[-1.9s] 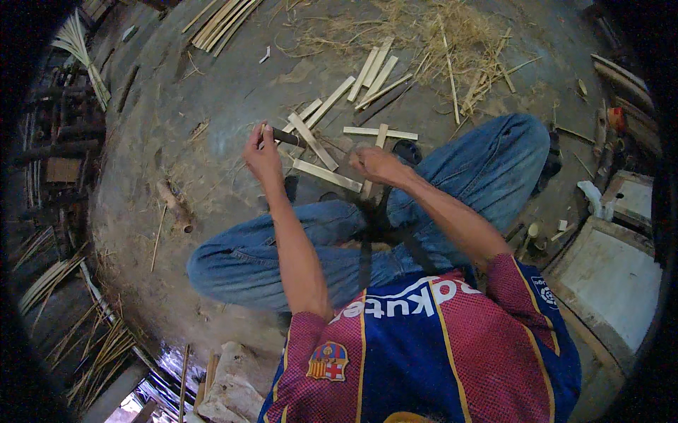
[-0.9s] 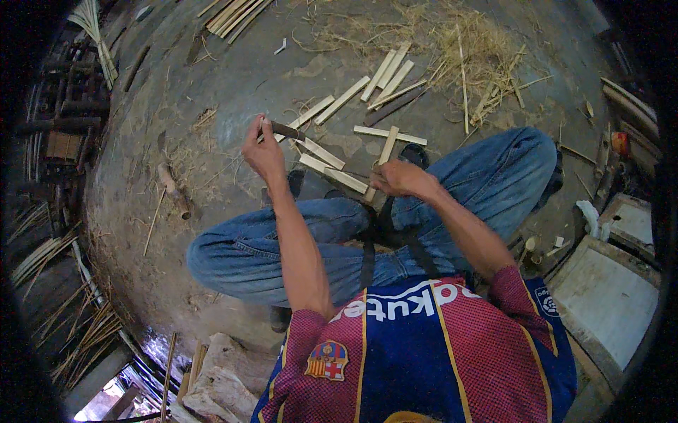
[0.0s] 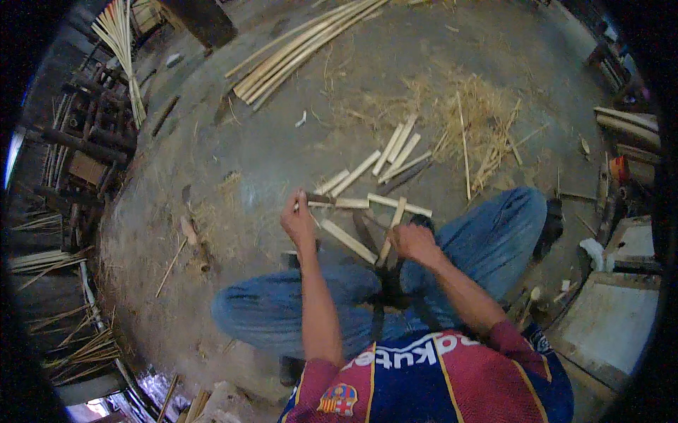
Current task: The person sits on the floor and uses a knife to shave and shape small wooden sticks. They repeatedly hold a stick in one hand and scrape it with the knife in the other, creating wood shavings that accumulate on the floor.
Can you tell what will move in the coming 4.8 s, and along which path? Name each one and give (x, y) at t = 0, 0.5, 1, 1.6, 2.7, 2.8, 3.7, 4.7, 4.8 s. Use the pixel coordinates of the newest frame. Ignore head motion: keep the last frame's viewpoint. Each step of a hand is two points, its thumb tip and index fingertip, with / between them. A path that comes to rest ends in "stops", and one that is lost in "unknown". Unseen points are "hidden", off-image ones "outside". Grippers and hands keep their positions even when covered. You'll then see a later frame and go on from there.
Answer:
long-bladed knife: (376, 222) (372, 219) (329, 217) (347, 221) (345, 211) (345, 213) (347, 219) (368, 188) (369, 186)
flat bamboo strip with dark back: (316, 198) (319, 198) (321, 199) (320, 197) (305, 202) (305, 202) (298, 207) (326, 212) (328, 204)
right hand: (391, 240)/(400, 237) (384, 237)/(393, 239) (346, 237)/(349, 242) (362, 236)/(370, 240) (354, 234)/(359, 241) (353, 235)/(358, 242) (355, 238)/(361, 246) (365, 221)/(374, 218) (364, 221)/(370, 222)

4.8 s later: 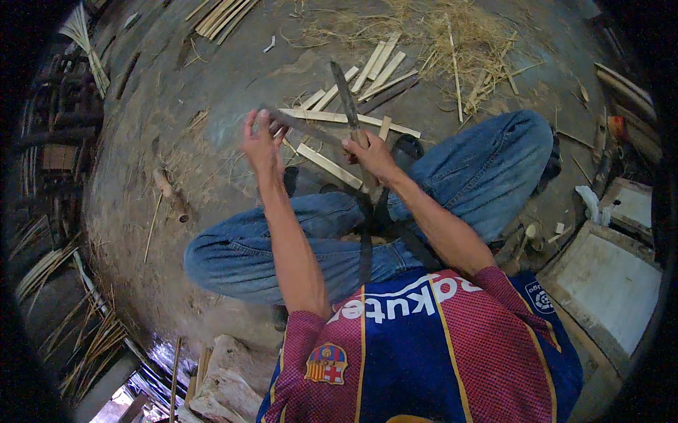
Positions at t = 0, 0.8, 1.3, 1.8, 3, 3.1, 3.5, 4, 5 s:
long-bladed knife: (349, 104) (317, 122) (385, 80) (321, 122) (350, 132) (343, 141) (348, 137) (332, 146) (316, 153)
flat bamboo strip with dark back: (303, 126) (328, 92) (343, 106) (326, 104) (265, 140) (263, 143) (282, 135) (287, 134) (283, 138)
left hand: (265, 113)/(266, 110) (330, 127)/(331, 127) (337, 136)/(342, 142) (324, 128)/(328, 130) (257, 132)/(257, 128) (250, 135)/(251, 132) (258, 130)/(269, 126) (262, 134)/(270, 140) (261, 140)/(275, 156)
right hand: (346, 142)/(352, 143) (359, 147)/(363, 136) (416, 85)/(419, 82) (365, 138)/(365, 130) (351, 141)/(366, 142) (350, 151)/(365, 152) (351, 150)/(366, 147) (342, 165)/(352, 162) (328, 169)/(339, 176)

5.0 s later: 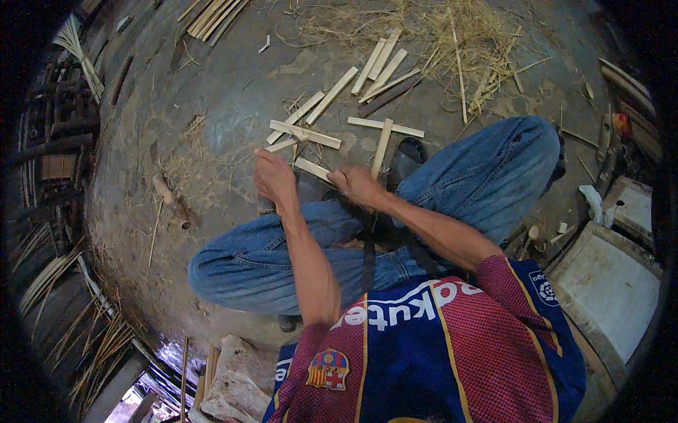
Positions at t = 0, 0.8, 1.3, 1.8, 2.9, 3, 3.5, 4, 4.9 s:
long-bladed knife: (317, 159) (327, 160) (330, 150) (310, 158) (332, 159) (325, 158) (334, 109) (347, 113) (351, 100)
flat bamboo strip with dark back: (283, 145) (281, 147) (287, 143) (285, 144) (290, 141) (285, 143) (306, 143) (307, 128) (336, 129)
left hand: (260, 149)/(275, 163) (261, 149)/(276, 166) (262, 149)/(278, 160) (267, 149)/(277, 159) (269, 144)/(282, 152) (268, 148)/(280, 155) (274, 139)/(287, 145) (326, 133)/(336, 137) (346, 158)/(350, 165)
right hand: (330, 175)/(341, 181) (340, 179)/(347, 184) (344, 168)/(348, 184) (325, 175)/(335, 184) (348, 174)/(355, 185) (339, 183)/(350, 184) (342, 150)/(356, 140) (343, 142)/(359, 138) (381, 113)/(381, 105)

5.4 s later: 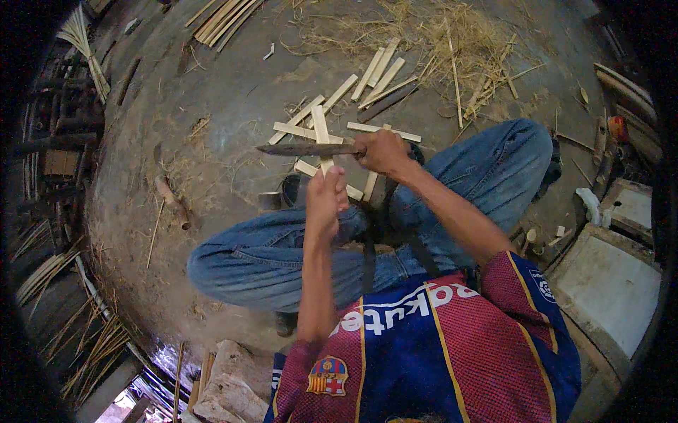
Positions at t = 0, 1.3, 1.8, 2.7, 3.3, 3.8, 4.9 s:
long-bladed knife: (316, 150) (350, 95) (332, 106) (320, 144) (296, 154) (311, 141) (320, 153)
flat bamboo strip with dark back: (322, 140) (296, 146) (301, 134) (287, 138) (288, 136) (286, 135) (284, 141)
left hand: (336, 167)/(343, 173) (321, 165)/(326, 155) (260, 125)/(269, 125) (269, 141)/(275, 146) (266, 142)/(278, 152) (268, 141)/(284, 156) (261, 148)/(281, 158)
right hand: (364, 158)/(360, 152) (354, 137)/(356, 147) (343, 145)/(349, 150) (333, 166)/(344, 168) (309, 166)/(319, 173) (316, 165)/(324, 168) (327, 181)/(335, 184)

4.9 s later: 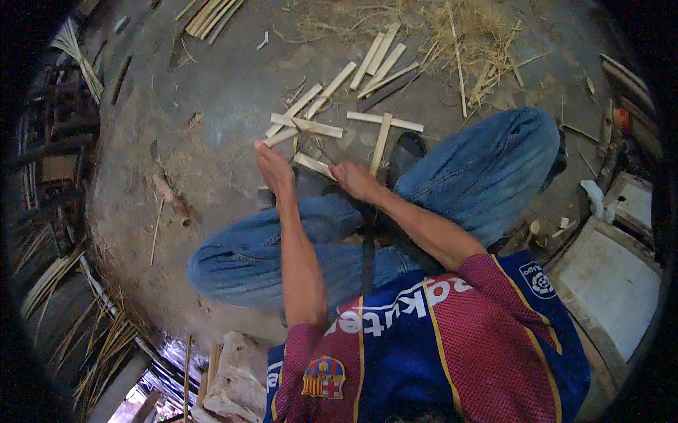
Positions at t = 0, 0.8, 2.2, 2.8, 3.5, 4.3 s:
long-bladed knife: (317, 146) (321, 155) (408, 107) (391, 104) (385, 84) (294, 138)
flat bamboo strip with dark back: (279, 137) (279, 139) (317, 155) stops
flat bamboo strip with dark back: (386, 121) (386, 121) (386, 121) (386, 121) (369, 109) (307, 129)
left hand: (255, 144)/(277, 152) (258, 142)/(282, 152) (305, 147)/(306, 148) (315, 148)/(312, 147) (313, 147)/(311, 146) (264, 142)/(264, 147)
right hand: (325, 175)/(334, 177) (338, 173)/(348, 182) (390, 120)/(408, 119) (380, 125)/(393, 118) (395, 121)/(402, 111) (335, 150)/(336, 141)

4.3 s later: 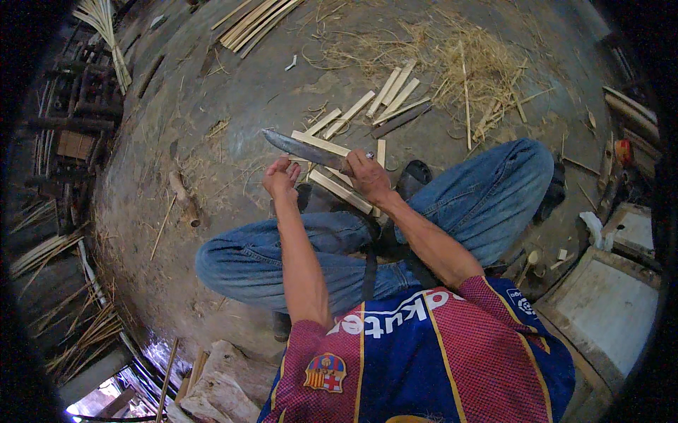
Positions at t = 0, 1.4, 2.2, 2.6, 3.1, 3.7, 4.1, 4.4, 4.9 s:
long-bladed knife: (312, 153) (422, 55) (341, 148) (315, 157) (344, 165) (323, 160) (330, 161) (336, 161) (347, 161)
flat bamboo strip with dark back: (326, 146) (309, 142) stops
left hand: (284, 154)/(283, 159) (288, 144)/(283, 139) (284, 142)/(279, 141) (282, 145)/(279, 143) (282, 146)/(278, 142) (289, 143)/(282, 145) (286, 142)/(281, 146) (286, 143)/(282, 148) (282, 143)/(277, 143)
right hand: (349, 169)/(351, 161) (393, 92)/(405, 84) (346, 168)/(352, 172) (331, 182)/(336, 182) (351, 185)/(357, 188) (339, 183)/(345, 188) (340, 183)/(344, 187) (348, 181)/(351, 183) (354, 181)/(362, 187)

